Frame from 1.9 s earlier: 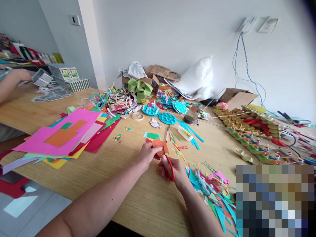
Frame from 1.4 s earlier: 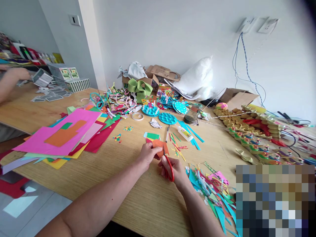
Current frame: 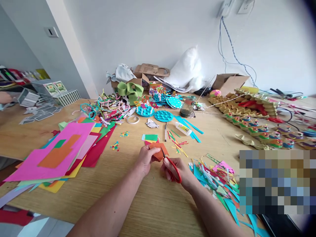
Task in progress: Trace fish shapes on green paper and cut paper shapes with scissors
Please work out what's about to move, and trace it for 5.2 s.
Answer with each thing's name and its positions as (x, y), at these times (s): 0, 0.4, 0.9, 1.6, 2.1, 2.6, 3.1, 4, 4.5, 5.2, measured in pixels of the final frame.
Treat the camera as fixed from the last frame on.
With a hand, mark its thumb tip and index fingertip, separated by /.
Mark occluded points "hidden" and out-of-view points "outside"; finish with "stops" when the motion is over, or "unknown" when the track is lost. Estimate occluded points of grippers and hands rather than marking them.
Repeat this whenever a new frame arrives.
right hand: (161, 160)/(162, 173) (163, 158)/(162, 173) (164, 157)/(162, 172) stops

